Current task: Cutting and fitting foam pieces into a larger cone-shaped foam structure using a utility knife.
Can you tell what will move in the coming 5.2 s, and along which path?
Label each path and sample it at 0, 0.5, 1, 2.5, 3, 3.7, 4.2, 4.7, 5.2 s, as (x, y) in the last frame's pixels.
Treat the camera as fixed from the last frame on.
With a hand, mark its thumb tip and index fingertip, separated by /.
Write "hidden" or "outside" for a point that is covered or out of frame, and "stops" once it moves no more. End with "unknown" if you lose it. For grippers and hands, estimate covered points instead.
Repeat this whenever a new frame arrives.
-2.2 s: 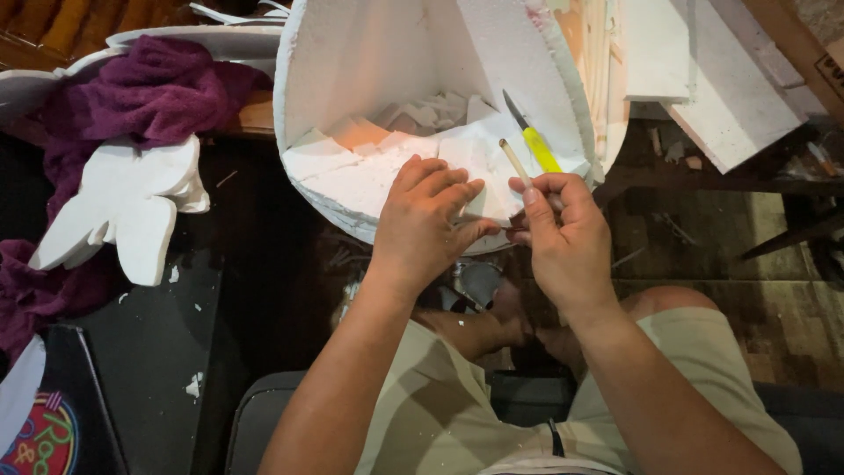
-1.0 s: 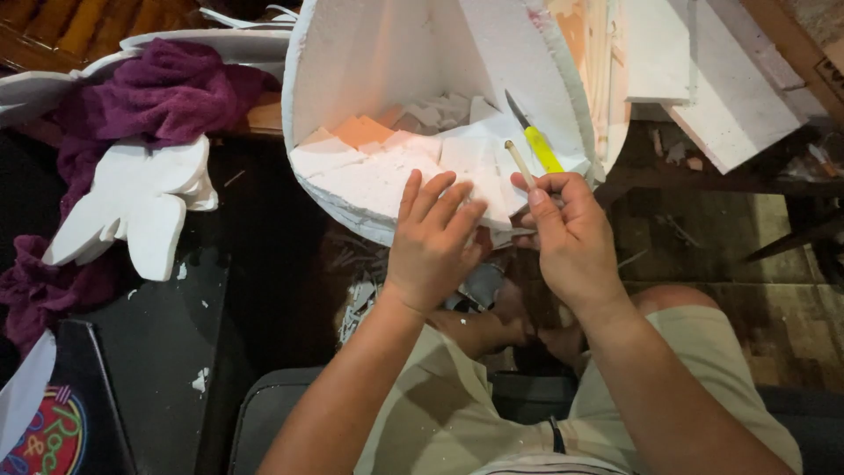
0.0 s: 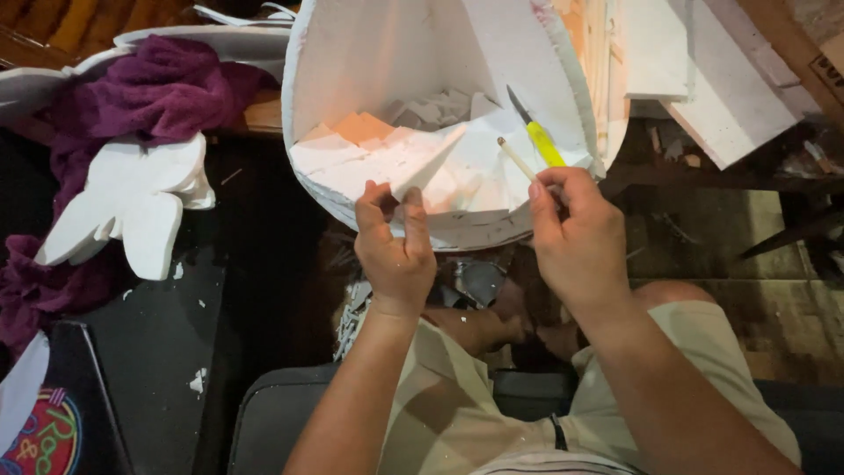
thin glue stick with scorched tip: (518, 160) (503, 164) (504, 185) (520, 198) (519, 193) (509, 164) (498, 169) (487, 162) (492, 152)
left hand: (410, 200)/(396, 194) (425, 193)/(414, 190) (427, 195)/(418, 189) (432, 198)/(423, 191) stops
right hand: (537, 186)/(538, 187) (522, 175)/(528, 180) (524, 201)/(529, 203) (541, 209)/(526, 203) (520, 197)/(520, 192) (513, 161)/(524, 162) (502, 157)/(526, 160) (484, 177)/(480, 170) (505, 146)/(506, 156)

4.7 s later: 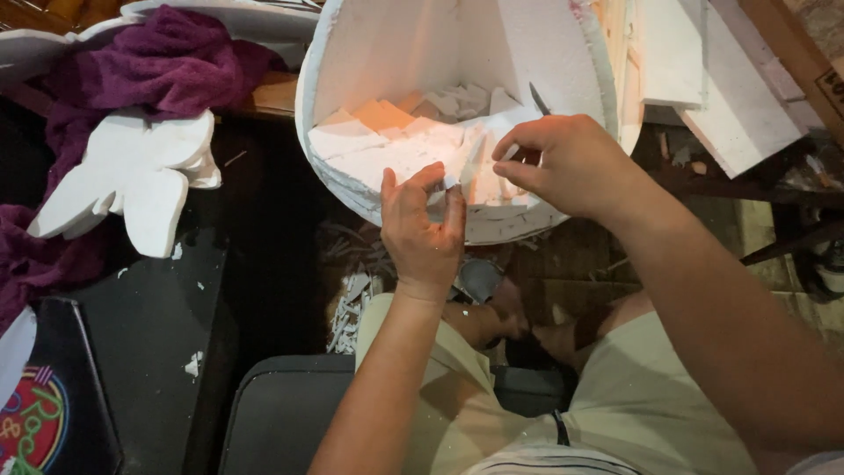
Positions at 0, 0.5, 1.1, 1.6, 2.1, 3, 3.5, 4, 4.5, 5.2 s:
thin glue stick with scorched tip: (510, 153) (514, 144) (517, 134) (503, 149) hidden hidden hidden (617, 189) (583, 189) (567, 198)
white foam wedge: (463, 156) (464, 157) (463, 158) (465, 157) (466, 155) (469, 156) (474, 154) (498, 166) stops
left hand: (456, 187)/(444, 178) (454, 191)/(445, 180) (452, 190)/(445, 180) (458, 188)/(448, 179) (459, 189)/(450, 179) (464, 195)/(457, 185) (454, 187)/(452, 172) (507, 201)/(503, 196) (517, 203)/(509, 195) (509, 220)/(510, 191)
right hand: (507, 168)/(502, 161) (527, 139)/(528, 149) (505, 136)/(524, 142) (491, 164)/(494, 154) (505, 164)/(522, 161) (508, 168)/(516, 173) (617, 155)/(596, 136) (544, 219)/(559, 193) (536, 213)/(540, 195) (516, 225)/(519, 207)

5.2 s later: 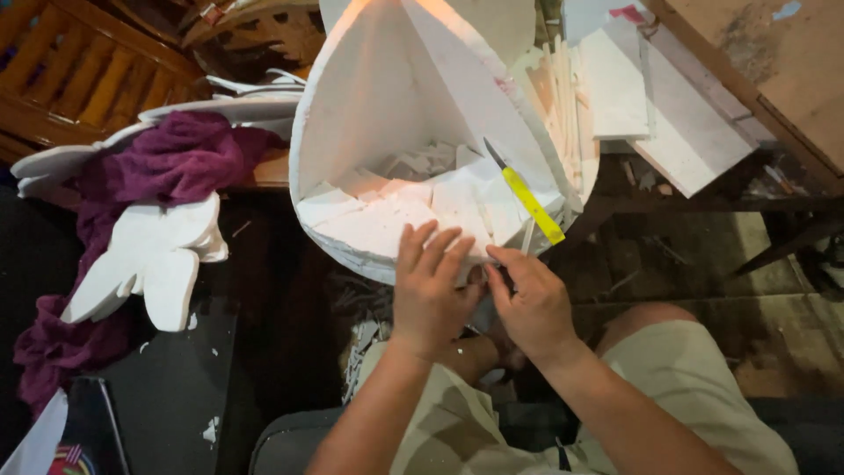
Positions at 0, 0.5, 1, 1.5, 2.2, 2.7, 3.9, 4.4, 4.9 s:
thin glue stick with scorched tip: (527, 236) (532, 230) (538, 230) (535, 225) (536, 219) (533, 219) (534, 220) (530, 220) hidden
left hand: (477, 262)/(471, 238) (466, 261)/(468, 219) (469, 264)/(470, 220) (474, 258)/(475, 223) (486, 263)/(475, 221) (488, 264)/(476, 209) (484, 258)/(474, 206) (485, 261)/(473, 202) (473, 263)/(465, 226)
right hand: (486, 265)/(486, 249) (487, 261)/(493, 239) (497, 259)/(498, 234) (493, 256)/(496, 234) (491, 254)/(498, 220) (496, 260)/(494, 229) (491, 252)/(494, 231) (492, 256)/(491, 230) (531, 220)/(536, 192)

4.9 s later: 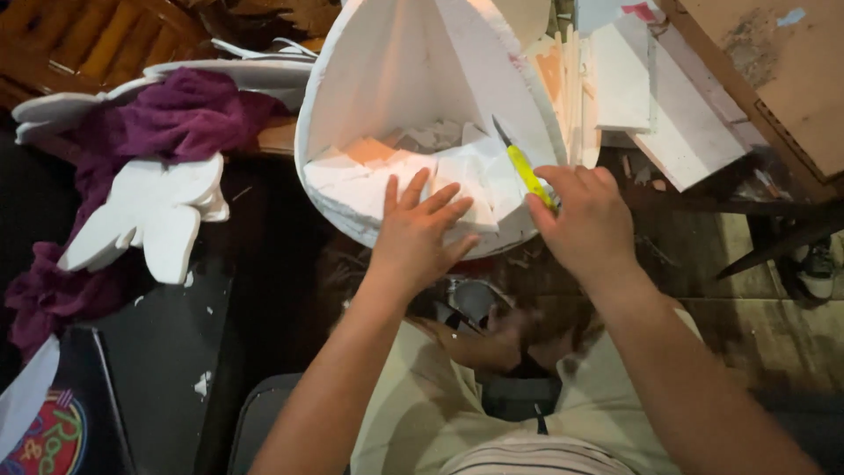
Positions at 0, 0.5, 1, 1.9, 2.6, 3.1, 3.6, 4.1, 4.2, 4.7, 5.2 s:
yellow utility knife: (522, 165) (525, 173) (532, 204) (537, 198) (533, 197) (524, 202) (521, 169) (514, 162) (517, 169) (509, 179) (508, 179)
left hand: (473, 239)/(467, 202) (489, 231)/(474, 199) (484, 238)/(470, 195) (486, 245)/(475, 178) (443, 275)/(425, 215) (461, 268)/(431, 195) (439, 228)/(377, 168) (487, 237)/(470, 190) (488, 235)/(469, 190) (500, 241)/(481, 194) (497, 235)/(486, 209)
right hand: (531, 201)/(538, 174) (535, 216)/(536, 186) (545, 245)/(547, 215) (544, 233)/(549, 205) (545, 232)/(547, 200) (542, 236)/(542, 203) (539, 195)/(537, 171) (531, 186)/(529, 164) (532, 192)/(530, 166) (527, 199)/(525, 175) (507, 202)/(525, 175)

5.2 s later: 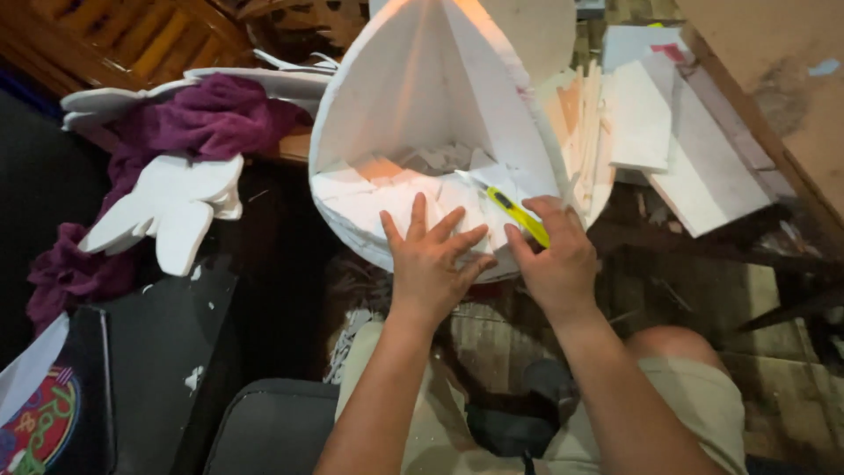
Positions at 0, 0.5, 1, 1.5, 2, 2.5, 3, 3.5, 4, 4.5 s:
yellow utility knife: (509, 207) (509, 208) (511, 208) (509, 204) (513, 212) (512, 213) (514, 208) (531, 228) (530, 225) (501, 204)
left hand: (492, 262)/(483, 235) (492, 262)/(482, 232) (497, 266)/(483, 233) (493, 262)/(484, 232) (491, 263)/(487, 234) (494, 263)/(485, 232) (484, 265)/(484, 232) (482, 267)/(484, 230) (465, 230)/(461, 238) (509, 216)/(499, 212)
right hand: (506, 230)/(526, 204) (507, 231)/(526, 205) (512, 231)/(525, 208) (520, 232)/(526, 213) (524, 239)/(526, 213) (528, 244)/(524, 213) (540, 236)/(527, 212) (545, 242)/(545, 232) (538, 250)/(539, 226) (518, 247)/(517, 228)

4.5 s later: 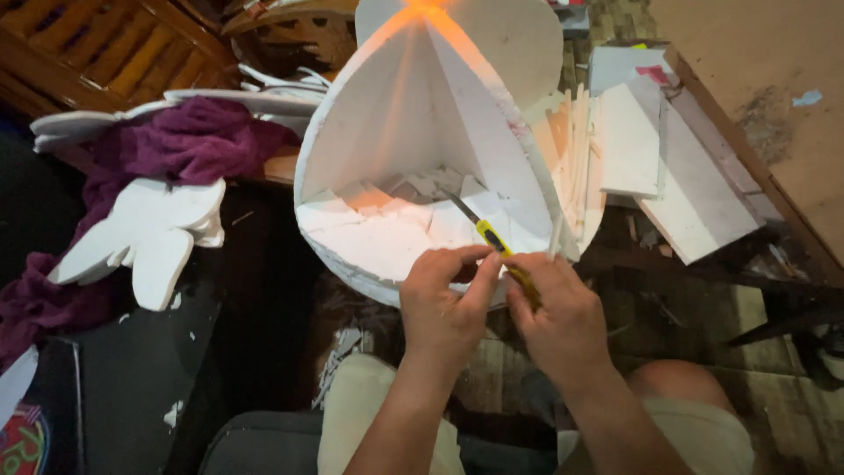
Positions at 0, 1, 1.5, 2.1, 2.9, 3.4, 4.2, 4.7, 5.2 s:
yellow utility knife: (493, 239) (533, 216) (534, 228) (526, 226) (599, 230) (581, 237) (541, 244) (505, 247) (450, 242)
thin glue stick with scorched tip: (555, 237) (327, 196) (322, 199) (313, 207) stops
left hand: (502, 257)/(492, 252) (322, 209)/(319, 198) (314, 212)/(312, 201) (356, 236)/(348, 224) (474, 257)/(468, 223) (467, 230)/(464, 210) (431, 310)/(464, 232) (418, 303)/(467, 236) (422, 293)/(456, 246)
right hand: (511, 283)/(510, 264) (544, 256)/(529, 233) (546, 261)/(545, 225) (546, 257)/(540, 240) (624, 247)/(618, 224) (599, 244)/(598, 232) (551, 234)/(545, 233) (503, 246)/(500, 238) (444, 250)/(443, 256)

